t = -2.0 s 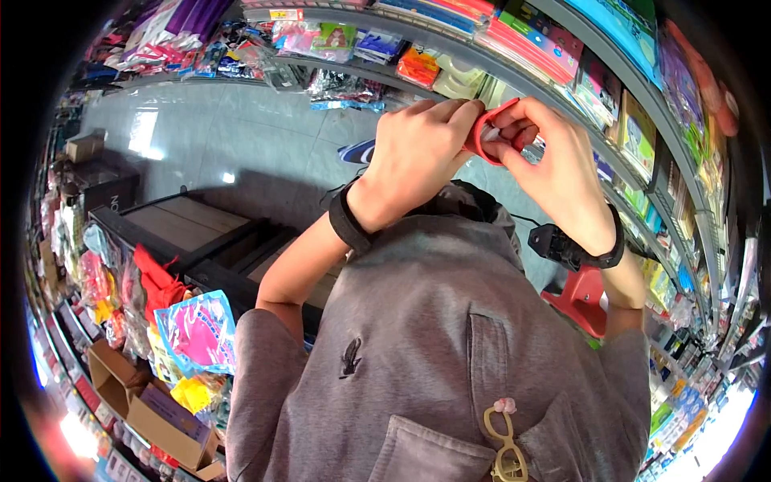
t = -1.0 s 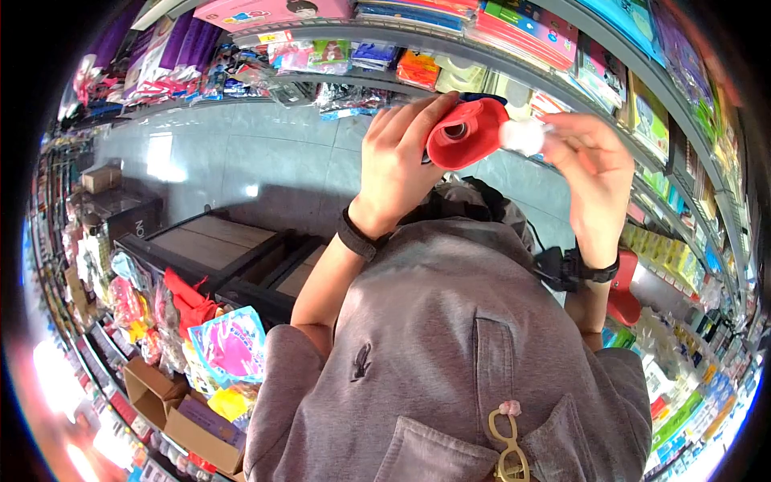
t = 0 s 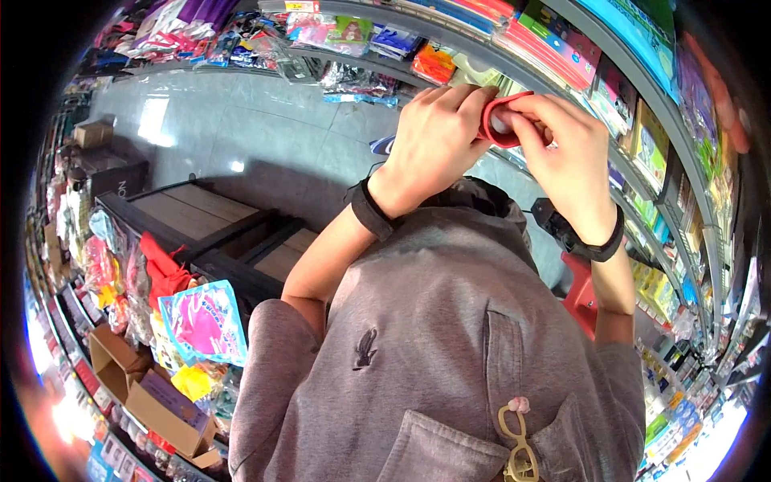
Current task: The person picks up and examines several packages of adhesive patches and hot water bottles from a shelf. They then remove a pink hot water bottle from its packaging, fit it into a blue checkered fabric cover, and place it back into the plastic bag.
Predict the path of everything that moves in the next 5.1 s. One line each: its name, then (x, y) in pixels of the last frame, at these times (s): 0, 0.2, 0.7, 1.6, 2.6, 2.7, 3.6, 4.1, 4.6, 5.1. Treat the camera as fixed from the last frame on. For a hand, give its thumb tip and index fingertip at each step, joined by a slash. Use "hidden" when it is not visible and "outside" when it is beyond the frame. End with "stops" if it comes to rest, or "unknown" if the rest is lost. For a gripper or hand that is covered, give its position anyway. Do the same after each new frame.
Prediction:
red hot water bottle in blue checkered cover: (496, 130) (496, 129) (496, 133) (501, 115) (498, 108) (499, 105) (482, 104) (481, 105) (479, 102) (468, 100)
white screw stopper: (501, 122) (499, 123) (499, 128) (504, 107) (503, 98) (504, 97) (480, 98) (484, 98) (479, 86) (475, 94)
left hand: (490, 128)/(491, 95) (490, 129)/(489, 93) (493, 136)/(492, 103) (497, 131)/(492, 85) (498, 114)/(495, 76) (496, 107)/(493, 71) (468, 104)/(470, 67) (483, 124)/(472, 79) (477, 121)/(469, 71) (474, 112)/(462, 73)
right hand: (514, 117)/(513, 106) (522, 137)/(509, 114) (530, 141)/(525, 127) (538, 114)/(525, 101) (531, 109)/(528, 97) (521, 105)/(523, 94) (489, 94)/(492, 90) (496, 95)/(513, 87) (508, 94)/(501, 82) (504, 91)/(490, 76)

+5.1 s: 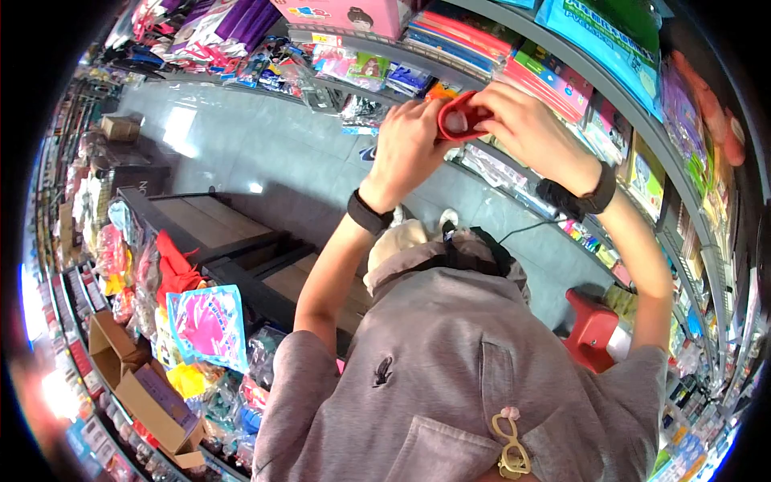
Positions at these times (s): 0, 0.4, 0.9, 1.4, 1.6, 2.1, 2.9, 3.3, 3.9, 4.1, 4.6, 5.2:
red hot water bottle in blue checkered cover: (455, 129) (488, 135) (521, 130) (540, 163) (551, 151) (558, 149) (555, 177) (522, 176) (545, 184) (513, 200) (541, 194) (625, 56)
white screw stopper: (457, 122) (488, 130) (530, 144) (547, 193) (560, 183) (579, 182) (582, 161) hidden hidden hidden hidden hidden
left hand: (460, 139)/(450, 106) (505, 153)/(492, 118) (508, 147)/(518, 116) (532, 197)/(543, 150) (531, 173)/(555, 148) (554, 177)/(571, 148) (577, 216)/(571, 139) (527, 98)/(502, 54) (547, 245)/(554, 151) (557, 292)/(595, 233) (505, 236)/(502, 192) (637, 39)/(633, 19)
right hand: (480, 118)/(469, 106) (521, 132)/(521, 123) (540, 146)/(545, 143) (569, 202)/(576, 200) (563, 186)/(587, 177) (593, 189)/(601, 180) (651, 246)/(694, 164) (570, 221)/(565, 200) (580, 234)/(629, 182) (560, 230)/(569, 194) (587, 227)/(594, 188) (674, 89)/(675, 69)

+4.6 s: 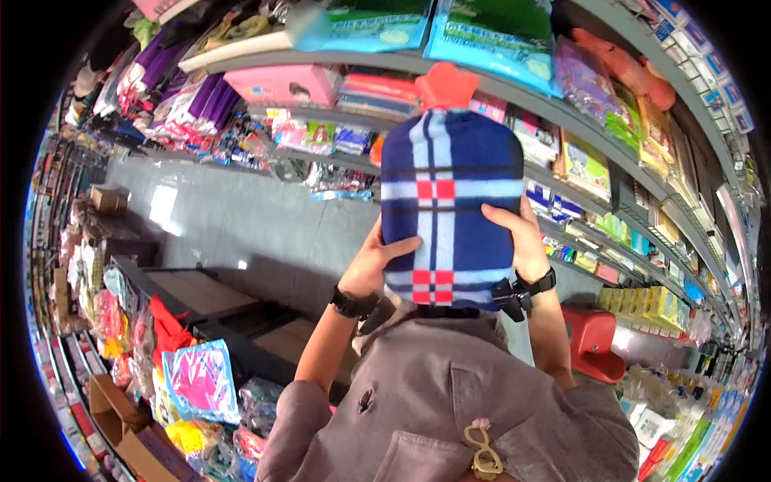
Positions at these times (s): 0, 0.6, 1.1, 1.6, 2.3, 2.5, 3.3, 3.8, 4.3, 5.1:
red hot water bottle in blue checkered cover: (451, 199) (500, 51) (507, 34) (501, 30) (487, 20) stops
light blue plastic packaging bag: (201, 381) (201, 381) (201, 381) (201, 381) (201, 381) (201, 381) (201, 381) (199, 385) (201, 373) (171, 314)
pink hot water bottle: (200, 382) (200, 382) (200, 382) (200, 382) (200, 382) (200, 382) (200, 382) (198, 383) (201, 373) (179, 319)
left hand: (416, 239)/(411, 205) (483, 30)/(485, 15) outside (477, 2)/outside (311, 316)/(300, 306) (321, 313)/(311, 303) (245, 351)/(235, 350) (222, 402)/(221, 414) (213, 397)/(221, 409) (180, 329)/(174, 329)
right hand: (487, 208)/(491, 175) (548, 58)/(542, 37) (554, 8)/(558, 3) (502, 58)/(504, 36) (537, 68)/(544, 52) (538, 87)/(554, 68) (207, 325)/(198, 334) (191, 355)/(186, 352) (200, 353)/(208, 347) (171, 306)/(174, 305)

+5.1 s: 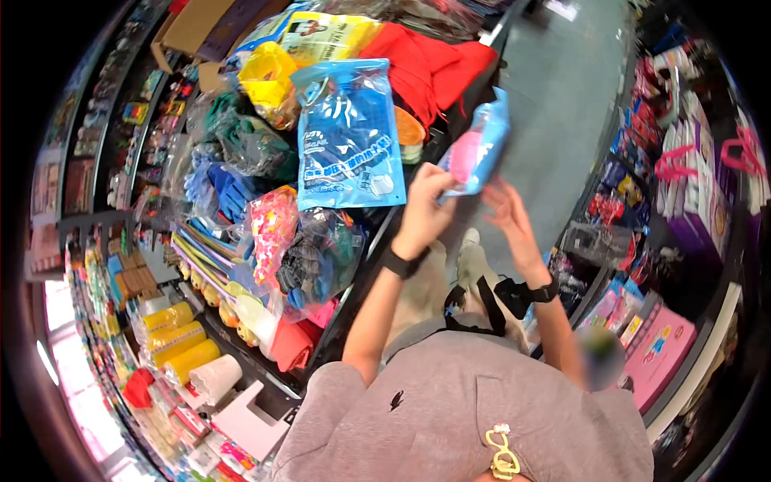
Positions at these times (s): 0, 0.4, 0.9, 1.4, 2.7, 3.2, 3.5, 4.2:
light blue plastic packaging bag: (477, 147) (550, 258) (507, 371) (481, 411) outside outside outside outside
pink hot water bottle: (465, 157) (529, 269) (490, 383) (458, 429) outside outside outside outside
left hand: (452, 194)/(455, 185) (517, 332)/(522, 324) (497, 371)/(480, 382) (478, 417)/(464, 420) outside outside outside outside
right hand: (496, 205)/(494, 182) (573, 302)/(569, 293) (510, 423)/(507, 410) (468, 455)/(473, 443) outside outside outside outside

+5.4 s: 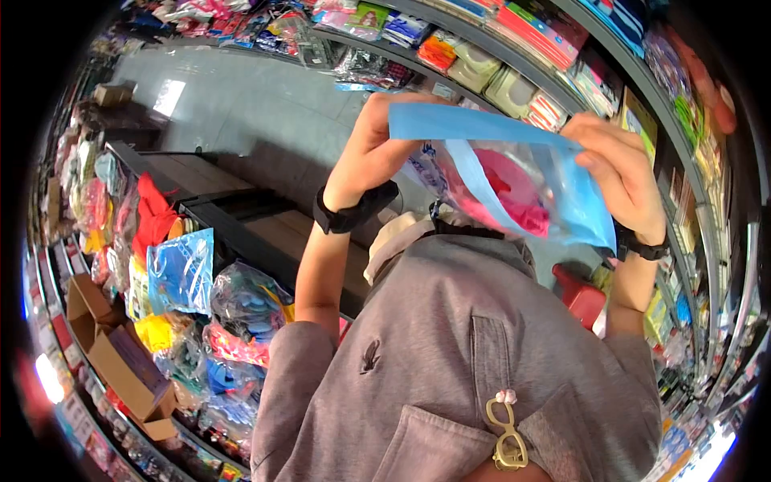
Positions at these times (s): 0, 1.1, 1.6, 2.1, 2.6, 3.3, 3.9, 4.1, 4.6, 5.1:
light blue plastic packaging bag: (500, 175) (393, 122) (372, 169) (378, 91) (386, 60) (399, 89) (396, 154) (387, 165) (420, 150) (410, 157)
pink hot water bottle: (496, 193) (428, 124) (406, 166) (375, 109) (422, 60) (427, 89) (418, 165) (403, 180) (407, 190) (404, 192)
left hand: (436, 129)/(459, 117) (388, 95)/(406, 85) (383, 149)/(385, 146) (349, 150)/(321, 110) (290, 117)/(317, 95) (328, 129)/(347, 125) (299, 175)/(309, 178) (297, 180)/(300, 184) (302, 182)/(306, 187) (299, 182)/(312, 175)
right hand: (571, 162)/(566, 138) (448, 105)/(432, 94) (418, 147)/(423, 144) (385, 82)/(383, 76) outside (443, 48)/(436, 41) (454, 157)/(447, 113) (430, 132)/(427, 114) (450, 169)/(451, 115) (430, 157)/(427, 114)

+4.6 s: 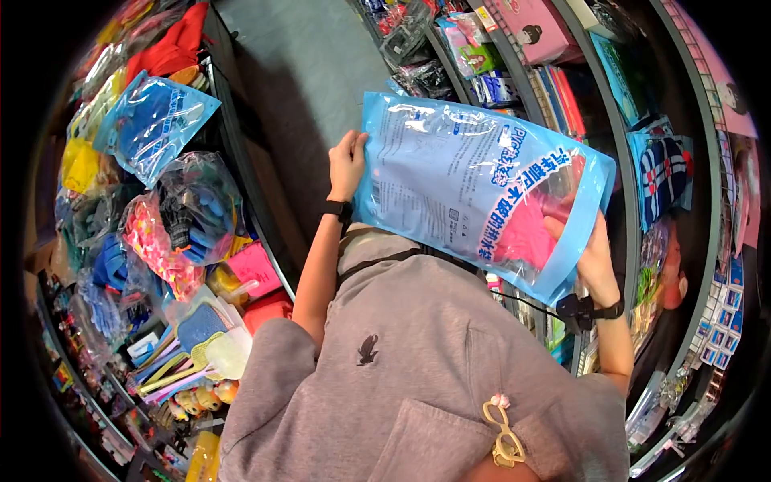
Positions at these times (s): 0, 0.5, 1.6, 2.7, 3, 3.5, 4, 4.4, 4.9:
light blue plastic packaging bag: (479, 190) (474, 190) (436, 191) (524, 156) (505, 172) (497, 175) (481, 182) (489, 170) (490, 162)
pink hot water bottle: (496, 217) (491, 217) (499, 230) (592, 258) (589, 252) (566, 259) (559, 258) (557, 250) (557, 237)
dark pink screw stopper: hidden hidden hidden (600, 232) (589, 233) (584, 248) (581, 245) (582, 233) (581, 226)
left hand: (364, 135)/(361, 141) (369, 133)/(379, 137) (371, 149)/(369, 160) (555, 226)/(585, 206) (551, 225)/(573, 207) (542, 230)/(565, 218) (535, 232)/(553, 212) (538, 220)/(560, 204) (541, 210)/(560, 195)
right hand: (548, 227)/(564, 197) (543, 211)/(547, 182) (530, 264)/(547, 239) (594, 255)/(608, 217) (600, 258)/(617, 230) (592, 268)/(597, 262) (590, 261)/(594, 240) (590, 253)/(592, 240) (582, 253)/(588, 239)

